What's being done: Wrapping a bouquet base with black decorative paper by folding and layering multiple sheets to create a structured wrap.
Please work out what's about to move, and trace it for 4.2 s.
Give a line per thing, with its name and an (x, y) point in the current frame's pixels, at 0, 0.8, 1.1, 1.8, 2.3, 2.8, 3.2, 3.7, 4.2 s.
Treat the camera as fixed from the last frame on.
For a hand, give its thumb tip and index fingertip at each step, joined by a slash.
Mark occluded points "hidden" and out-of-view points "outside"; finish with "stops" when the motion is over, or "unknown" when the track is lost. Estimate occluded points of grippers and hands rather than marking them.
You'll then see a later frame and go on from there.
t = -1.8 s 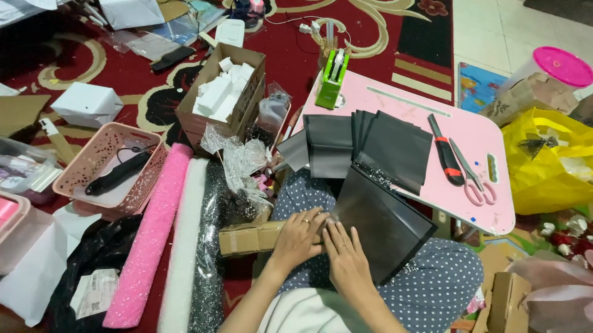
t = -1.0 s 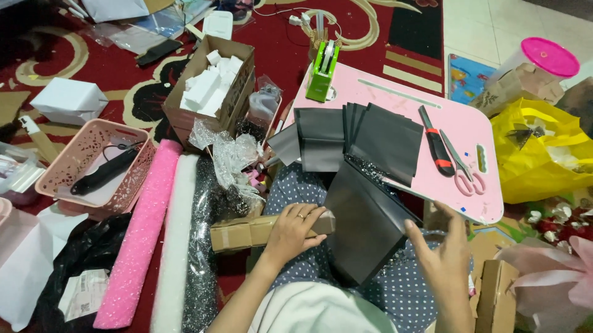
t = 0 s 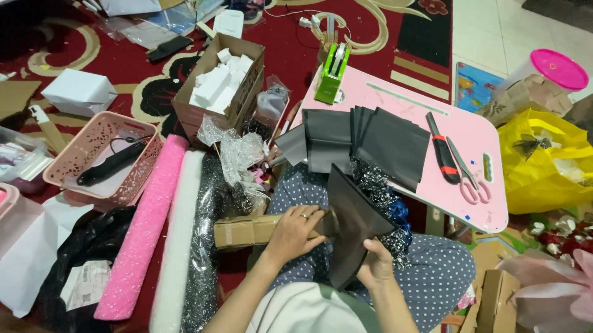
folded black wrapping paper sheet: (353, 224) (373, 222) (374, 223) (372, 223) (371, 222) (367, 219) (364, 222) (368, 217) (364, 228)
right hand: (363, 242)/(352, 225) (400, 231)/(399, 221) (413, 231)/(420, 237) (416, 234)/(418, 243) (337, 270)/(336, 254) (332, 243)/(327, 240) (341, 237)/(333, 233) (337, 246)/(335, 244) (349, 311)/(336, 301)

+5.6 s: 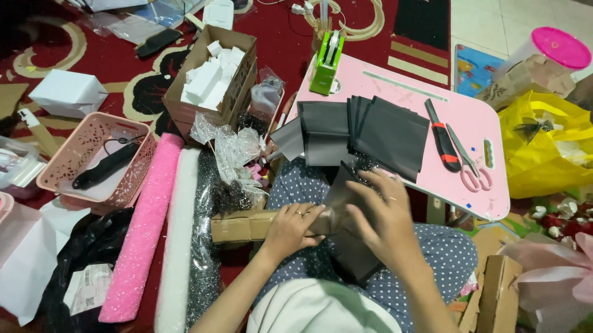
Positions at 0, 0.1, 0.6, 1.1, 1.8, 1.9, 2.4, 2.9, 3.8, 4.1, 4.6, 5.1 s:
folded black wrapping paper sheet: (351, 222) (357, 223) (348, 235) (351, 237) (353, 229) (353, 228) (368, 225) (367, 226) (364, 219) (364, 222) (367, 225) (364, 239)
left hand: (323, 237)/(322, 208) (323, 239)/(321, 207) (323, 239)/(315, 209) (319, 246)/(310, 221) (324, 241)/(317, 214) (320, 245)/(317, 214) (322, 239)/(321, 208) (322, 241)/(320, 209) (320, 237)/(317, 205) (319, 239)/(318, 206) (319, 242)/(318, 208) (316, 246)/(312, 218)
right hand: (351, 207)/(349, 184) (383, 229)/(396, 200) (359, 242)/(353, 231) (371, 246)/(350, 225) (377, 233)/(373, 237) (377, 232)/(361, 218) (410, 232)/(415, 250) (418, 238)/(418, 250) (345, 257)/(346, 246) (340, 259)/(338, 250) (328, 303)/(329, 280) (327, 215)/(329, 211)

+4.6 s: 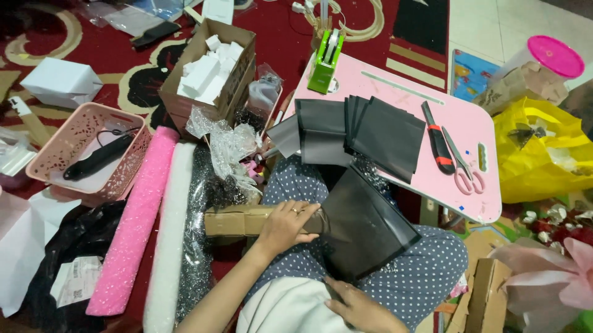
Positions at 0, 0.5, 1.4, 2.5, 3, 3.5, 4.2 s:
folded black wrapping paper sheet: (364, 222) (361, 237) (360, 236) (358, 241) (355, 240) (359, 241) (360, 221)
left hand: (316, 239)/(316, 205) (313, 243)/(309, 215) (319, 243)/(311, 216) (318, 243)/(323, 216) (319, 244)/(321, 217) (317, 241)/(319, 208) (321, 235)/(320, 209)
right hand: (323, 299)/(325, 277) (324, 212)/(327, 208) (322, 204)/(320, 201) (352, 223)/(360, 218) (341, 211)/(350, 205) (344, 214)/(341, 202) (391, 244)/(400, 222)

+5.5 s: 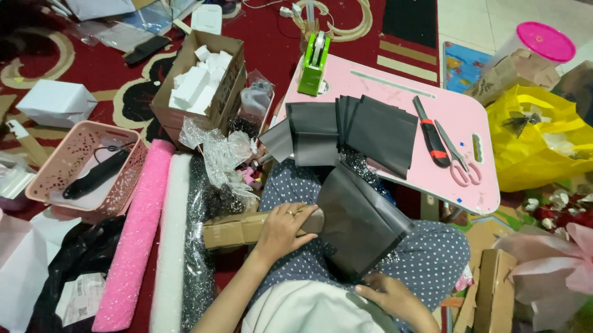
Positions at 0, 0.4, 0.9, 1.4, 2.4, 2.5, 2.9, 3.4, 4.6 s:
blue rose bouquet with cardboard base: (247, 228) (247, 229) (247, 227) (246, 229) (246, 229) (247, 230) (247, 228) (247, 228) (350, 198)
folded black wrapping paper sheet: (359, 218) (358, 215) (359, 216) (354, 212) (360, 218) (360, 218) (359, 222) (360, 225) (310, 142)
left hand: (317, 235)/(315, 206) (316, 235)/(314, 206) (317, 233)/(315, 204) (315, 231)/(314, 204) (316, 236)/(314, 206) (317, 236)/(313, 206) (316, 237)/(316, 206) (314, 238)/(316, 207) (346, 196)/(333, 170)
right hand: (356, 285)/(365, 283) (330, 259)/(326, 252) (327, 244)/(323, 242) (338, 252)/(333, 245) (371, 247)/(355, 243) (378, 250)/(392, 270) (402, 234)/(411, 258) (400, 235)/(405, 245) (392, 229)/(388, 223)

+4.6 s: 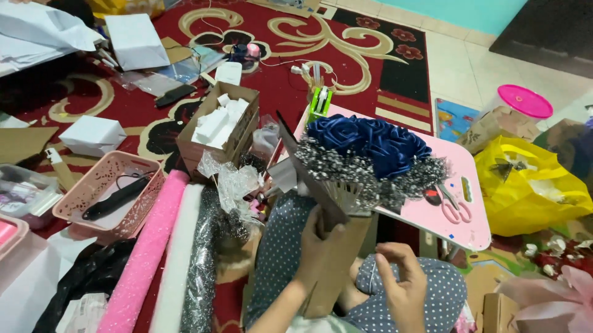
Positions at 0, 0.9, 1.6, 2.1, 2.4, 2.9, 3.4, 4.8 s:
blue rose bouquet with cardboard base: (345, 227) (247, 263) (251, 262) (252, 258) stops
folded black wrapping paper sheet: (310, 176) (363, 251) (362, 251) (363, 249) (360, 250) (361, 254) (361, 255) (356, 265)
left hand: (341, 224)/(330, 201) (315, 270)/(311, 237) (315, 270)/(318, 240) (321, 268)/(322, 237) (322, 270)/(314, 248) (319, 264)/(317, 253) (319, 266)/(316, 252) (319, 273)/(320, 244)
right hand: (381, 255)/(379, 250) (412, 314)/(401, 317) (402, 276)/(403, 268) (395, 259)/(402, 270) (395, 262)/(404, 273) (396, 267)/(404, 284) (396, 272)/(402, 283) (381, 267)/(380, 270)

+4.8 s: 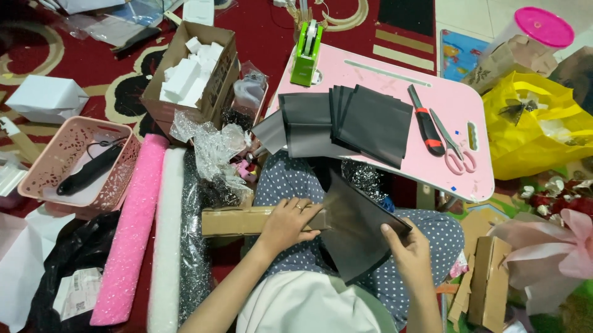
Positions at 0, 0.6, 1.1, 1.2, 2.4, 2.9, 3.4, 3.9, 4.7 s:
blue rose bouquet with cardboard base: (249, 221) (250, 221) (250, 222) (250, 221) (248, 221) (248, 224) (247, 223) (243, 230) (239, 229)
folded black wrapping paper sheet: (359, 225) (329, 226) (366, 221) (366, 220) (371, 235) (358, 245) (356, 241) (357, 225) (353, 213)
left hand: (319, 234)/(319, 205) (307, 234)/(308, 217) (319, 234)/(321, 206) (319, 234)/(321, 206) (315, 243)/(312, 219) (318, 240)/(319, 219) (319, 238)/(320, 215) (314, 234)/(315, 206) (309, 227)/(308, 199)
right hand: (385, 227)/(384, 230) (359, 227)/(338, 216) (407, 224)/(401, 221) (407, 223)/(403, 223) (331, 210)/(319, 205) (328, 213)/(319, 207) (335, 208)/(318, 199) (409, 227)/(406, 223) (415, 218)/(400, 229)

